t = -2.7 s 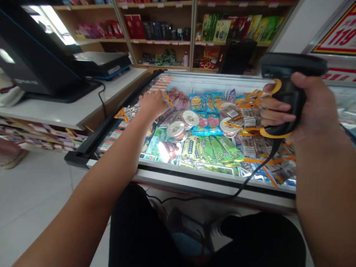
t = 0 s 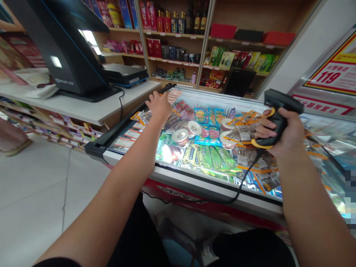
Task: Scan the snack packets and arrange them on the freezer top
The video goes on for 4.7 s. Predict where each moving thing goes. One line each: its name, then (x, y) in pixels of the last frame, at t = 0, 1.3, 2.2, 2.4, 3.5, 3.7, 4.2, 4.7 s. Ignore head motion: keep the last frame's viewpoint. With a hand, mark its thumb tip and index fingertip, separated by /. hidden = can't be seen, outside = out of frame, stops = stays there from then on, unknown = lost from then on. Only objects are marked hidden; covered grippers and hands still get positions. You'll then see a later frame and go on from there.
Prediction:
black and yellow barcode scanner: (279, 116) (249, 132) (261, 125) (265, 124) (256, 129) (248, 131) (248, 131) (280, 119)
orange-edged clear snack packet: (170, 110) (175, 119) (175, 119) (175, 119) hidden hidden hidden hidden
orange-edged clear snack packet: hidden (207, 116) (174, 99) (169, 108) (171, 106) (171, 106) (171, 106) hidden
orange-edged clear snack packet: hidden hidden hidden hidden (206, 103) (199, 99) (204, 102) (176, 101)
left hand: (170, 102)/(168, 94) (206, 117)/(205, 113) (173, 99)/(171, 100) (176, 101)/(166, 100) (205, 112)/(204, 108) (202, 108)/(200, 104) (203, 109)/(202, 105) (182, 106)/(180, 98)
right hand: (274, 110)/(270, 115) (241, 126)/(241, 131) (255, 117)/(253, 122) (260, 116)/(258, 121) (249, 121)/(250, 128) (239, 126)/(241, 132) (239, 126)/(243, 132) (276, 112)/(274, 115)

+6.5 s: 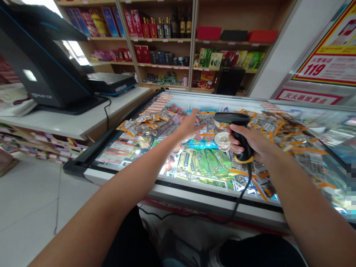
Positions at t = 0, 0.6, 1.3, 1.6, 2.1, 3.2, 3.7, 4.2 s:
black and yellow barcode scanner: (238, 134) (284, 116) (286, 112) (247, 133) (236, 139) (281, 115) (278, 117) (248, 132)
orange-edged clear snack packet: (206, 124) (169, 116) stops
orange-edged clear snack packet: hidden hidden (225, 125) (202, 114) (202, 124) (164, 122) (164, 131) (164, 131)
orange-edged clear snack packet: hidden hidden hidden hidden hidden hidden (240, 130) (204, 113)
left hand: (203, 126)/(200, 114) (200, 123)/(201, 115) (218, 118)/(218, 121) (193, 100)/(195, 103) (201, 112)/(202, 115) (188, 119)/(190, 113) (234, 131)/(241, 129) (203, 114)/(201, 119)
right hand: (229, 126)/(232, 133) (278, 108)/(274, 111) (284, 105)/(274, 110) (240, 128)/(242, 135) (226, 141)/(238, 153) (276, 108)/(272, 111) (274, 107)/(273, 112) (239, 124)/(241, 132)

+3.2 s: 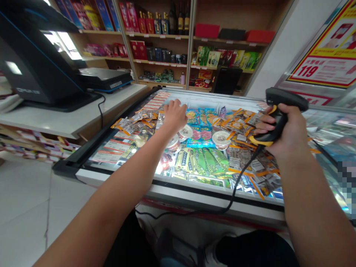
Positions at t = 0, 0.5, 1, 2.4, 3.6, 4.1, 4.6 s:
black and yellow barcode scanner: (280, 114) (277, 117) (247, 131) (252, 125) (242, 131) (263, 120) (288, 115)
orange-edged clear snack packet: (162, 121) (162, 130) stops
orange-edged clear snack packet: hidden (238, 129) (203, 112) (172, 114) (172, 114) hidden hidden
orange-edged clear snack packet: hidden hidden hidden hidden (209, 114) (188, 113) (174, 113)
left hand: (187, 117)/(188, 112) (232, 130)/(239, 128) (202, 113)/(200, 118) (202, 126)/(206, 115) (210, 118)/(209, 120) (190, 115)/(194, 111) (225, 127)/(221, 125)
right hand: (275, 107)/(271, 111) (273, 106)/(272, 112) (239, 123)/(241, 131) (245, 116)/(245, 122) (234, 122)/(233, 131) (258, 110)/(255, 116) (286, 105)/(285, 108)

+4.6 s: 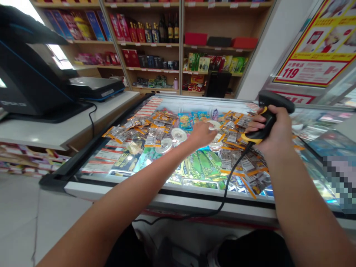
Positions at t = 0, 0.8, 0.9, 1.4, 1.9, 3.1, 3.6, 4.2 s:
black and yellow barcode scanner: (270, 116) (238, 130) (233, 132) (231, 133) (243, 123) (234, 131) (236, 131) (245, 124)
orange-edged clear snack packet: (220, 134) (197, 119) (198, 119) (200, 118) (160, 118) (157, 120) (157, 120) hidden
orange-edged clear snack packet: hidden hidden hidden hidden hidden (200, 113) (205, 115) (158, 115)
left hand: (215, 130)/(212, 127) (199, 123)/(193, 120) (197, 123)/(192, 120) (197, 121)/(193, 118) (161, 117)/(158, 112) (198, 118)/(200, 120) (200, 120)/(201, 125) (159, 113)/(154, 112)
right hand: (267, 107)/(266, 110) (230, 122)/(230, 128) (225, 124)/(226, 131) (222, 125)/(223, 131) (237, 115)/(235, 120) (226, 124)/(229, 130) (228, 122)/(229, 130) (239, 115)/(235, 120)

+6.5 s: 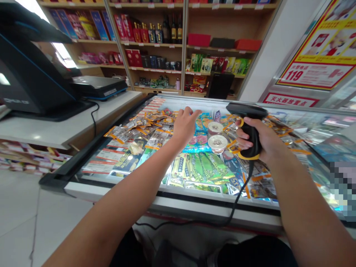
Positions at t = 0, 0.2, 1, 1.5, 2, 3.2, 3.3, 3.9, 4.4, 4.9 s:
black and yellow barcode scanner: (249, 129) (266, 122) (263, 123) (239, 135) (236, 137) (263, 122) (263, 122) (236, 136) (250, 127) (253, 127)
orange-edged clear snack packet: (196, 122) (183, 120) (183, 121) (183, 121) (183, 121) (183, 121) (183, 121) hidden hidden hidden
orange-edged clear snack packet: hidden hidden (236, 156) (206, 126) (204, 125) (184, 134) (184, 134) hidden hidden hidden
orange-edged clear snack packet: hidden hidden hidden hidden hidden (233, 147) (225, 140) (199, 109) (188, 114) (180, 118)
left hand: (192, 120)/(200, 114) (184, 124)/(186, 125) (242, 159)/(231, 150) (203, 123)/(201, 121) (200, 121)/(201, 118) (228, 149)/(233, 147) (220, 138)/(223, 136) (198, 118)/(201, 113) unknown
right hand: (242, 121)/(240, 126) (261, 113)/(258, 118) (259, 113)/(258, 118) (230, 127)/(233, 135) (227, 129)/(230, 136) (258, 112)/(258, 120) (257, 113)/(256, 120) (225, 132)/(231, 139) (242, 119)/(240, 125) (245, 117)/(244, 123)

